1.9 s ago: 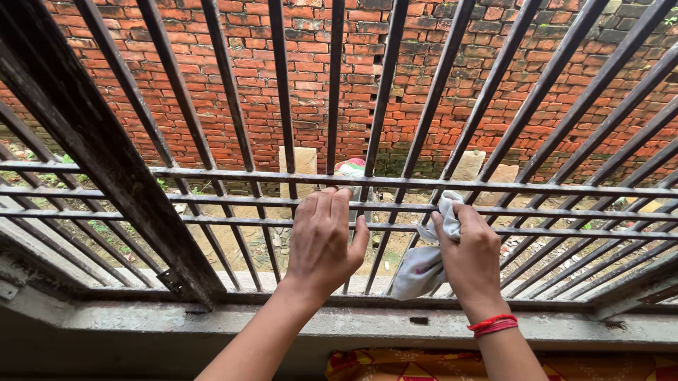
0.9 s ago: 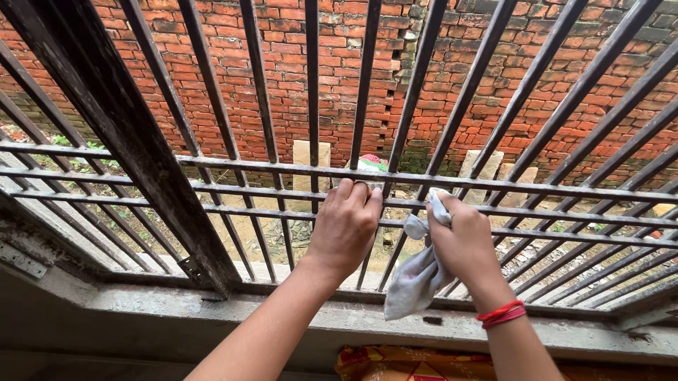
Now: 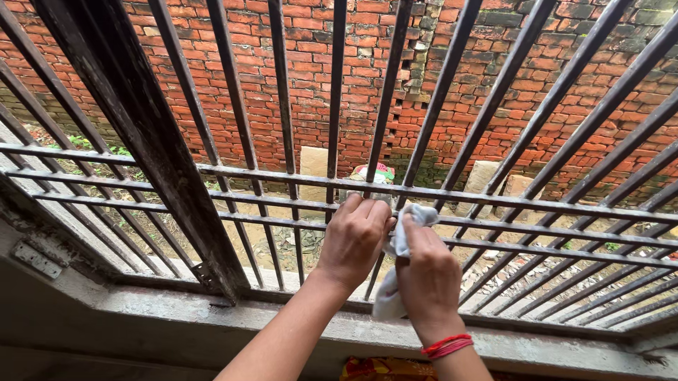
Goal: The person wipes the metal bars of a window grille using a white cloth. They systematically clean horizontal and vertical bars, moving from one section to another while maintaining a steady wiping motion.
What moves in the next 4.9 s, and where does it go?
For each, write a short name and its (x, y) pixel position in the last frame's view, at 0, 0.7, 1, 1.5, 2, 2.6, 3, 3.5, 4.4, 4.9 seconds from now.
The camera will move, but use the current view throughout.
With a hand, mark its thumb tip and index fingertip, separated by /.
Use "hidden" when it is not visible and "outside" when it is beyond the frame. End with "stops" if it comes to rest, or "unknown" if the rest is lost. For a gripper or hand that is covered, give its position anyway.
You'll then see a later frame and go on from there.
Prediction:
white cloth: (400, 250) (405, 257) (405, 254) (399, 253) (414, 252) (399, 247) (427, 252) (492, 265) (489, 266) (473, 268)
right hand: (407, 242)/(407, 215) (407, 238)/(409, 211) (406, 238)/(411, 213) (409, 245)/(399, 213) (426, 240)/(429, 214) (405, 243)/(402, 214) (441, 246)/(439, 220) (509, 240)/(513, 223) (504, 239)/(525, 225) (493, 243)/(514, 225)

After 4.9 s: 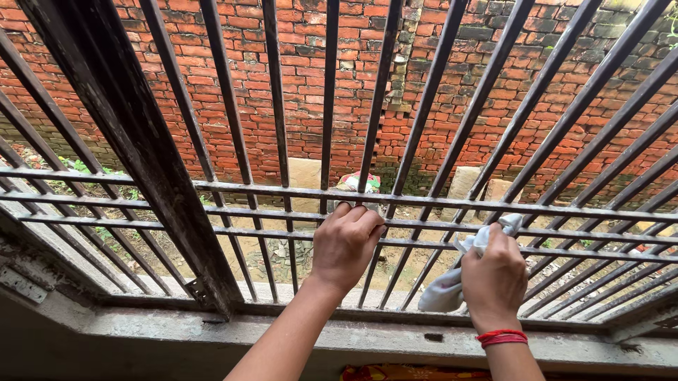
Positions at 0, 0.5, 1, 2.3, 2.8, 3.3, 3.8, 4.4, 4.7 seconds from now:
white cloth: (460, 269) (417, 258) (471, 265) (419, 262) (407, 258) (407, 265) (375, 275) (351, 272) (362, 272)
left hand: (382, 226)/(376, 226) (380, 226)/(376, 225) (382, 227)/(377, 228) (380, 230)/(378, 229) (367, 233)/(380, 221) (327, 239)/(333, 230) (318, 249)/(322, 238) (325, 247)/(323, 241) (325, 246)/(321, 243)
right hand: (477, 244)/(495, 225) (423, 251)/(432, 221) (485, 239)/(486, 223) (427, 248)/(430, 226) (412, 234)/(412, 218) (412, 253)/(420, 236) (378, 264)/(389, 243) (352, 268)/(360, 240) (369, 266)/(368, 243)

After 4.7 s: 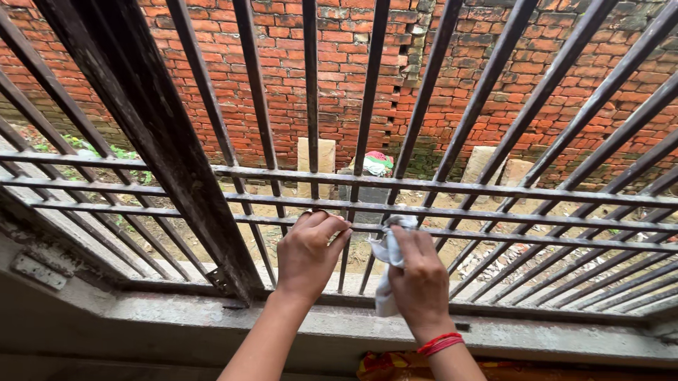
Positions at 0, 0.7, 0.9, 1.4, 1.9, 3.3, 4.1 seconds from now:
white cloth: (388, 259) (361, 257) (352, 254) (359, 254) (411, 262) (409, 269) (418, 266)
right hand: (395, 253)/(394, 229) (366, 252)/(365, 223) (364, 254)/(354, 222) (369, 252)/(356, 224) (425, 256)/(415, 228) (424, 262)/(423, 228) (422, 245)/(429, 224)

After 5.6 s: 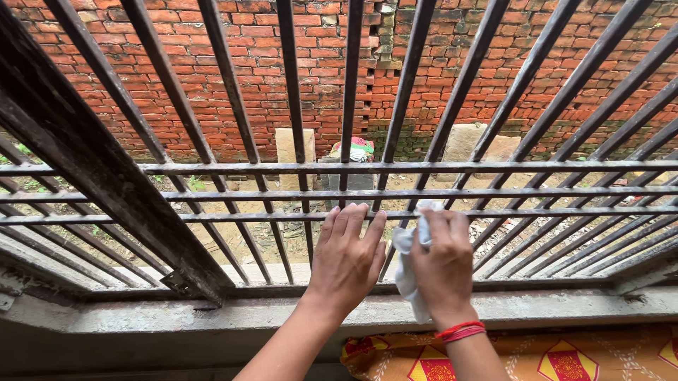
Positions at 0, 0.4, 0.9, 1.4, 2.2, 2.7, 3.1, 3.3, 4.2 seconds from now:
white cloth: (408, 254) (407, 247) (407, 251) (428, 245) (446, 257) (432, 251) (467, 251) (444, 256) (494, 259)
left hand: (382, 244)/(380, 212) (379, 238)/(383, 212) (374, 227)/(383, 213) (373, 225)/(382, 213) (369, 225)/(382, 214) (371, 226)/(383, 215) (365, 224)/(381, 211) (365, 225)/(381, 211) (371, 225)/(380, 213)
right hand: (415, 227)/(423, 210) (411, 232)/(419, 209) (407, 235)/(419, 211) (426, 233)/(431, 214) (465, 231)/(475, 216) (432, 238)/(441, 214) (465, 234)/(479, 209) (449, 227)/(453, 209) (514, 224)/(525, 211)

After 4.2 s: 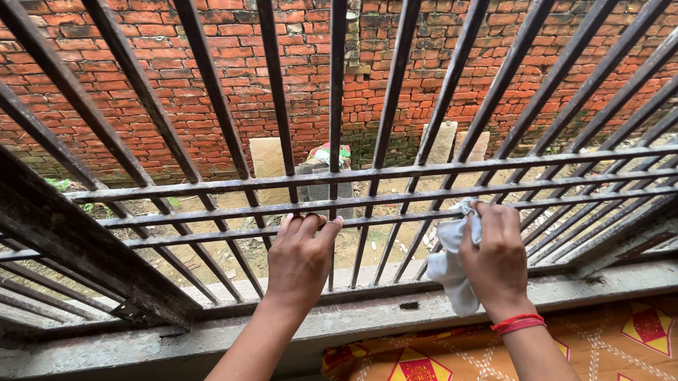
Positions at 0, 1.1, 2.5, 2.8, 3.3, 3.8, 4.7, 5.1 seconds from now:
white cloth: (452, 257) (393, 265) (451, 220) (434, 226) (437, 226) (437, 224) (404, 231) (371, 244)
right hand: (468, 221)/(477, 208) (406, 234)/(409, 214) (540, 173)/(532, 178) (473, 190)/(492, 185) (476, 198)/(492, 186) (470, 201)/(491, 185) (411, 230)/(416, 215) (378, 239)/(376, 219)

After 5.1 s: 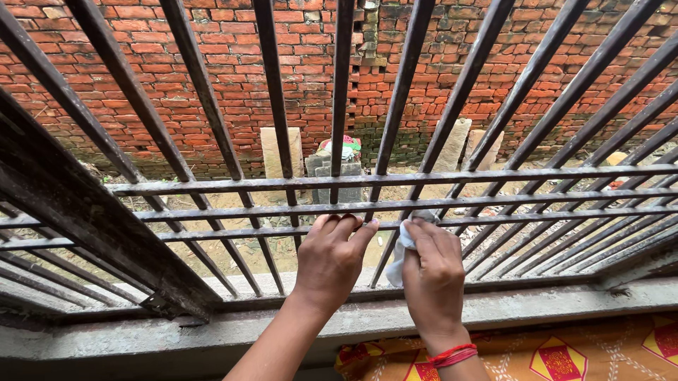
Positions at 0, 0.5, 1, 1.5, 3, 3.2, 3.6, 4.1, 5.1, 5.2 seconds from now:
white cloth: (403, 250) (417, 251) (462, 251) (496, 236) (510, 241) (493, 244) (439, 243) (367, 245) (155, 224) (111, 208)
left hand: (359, 235)/(372, 224) (361, 235)/(374, 225) (362, 233)/(373, 223) (358, 233)/(372, 225) (360, 233)/(372, 225) (360, 234)/(372, 226) (360, 237)/(373, 229) (350, 264)/(355, 225) (127, 250)/(106, 200) (82, 238)/(59, 195)
right hand: (410, 245)/(409, 224) (431, 240)/(433, 219) (486, 243)/(495, 231) (511, 222)/(521, 215) (532, 222)/(541, 218) (508, 228)/(516, 220) (434, 237)/(440, 228) (361, 245)/(363, 229) (155, 245)/(149, 197) (119, 235)/(112, 188)

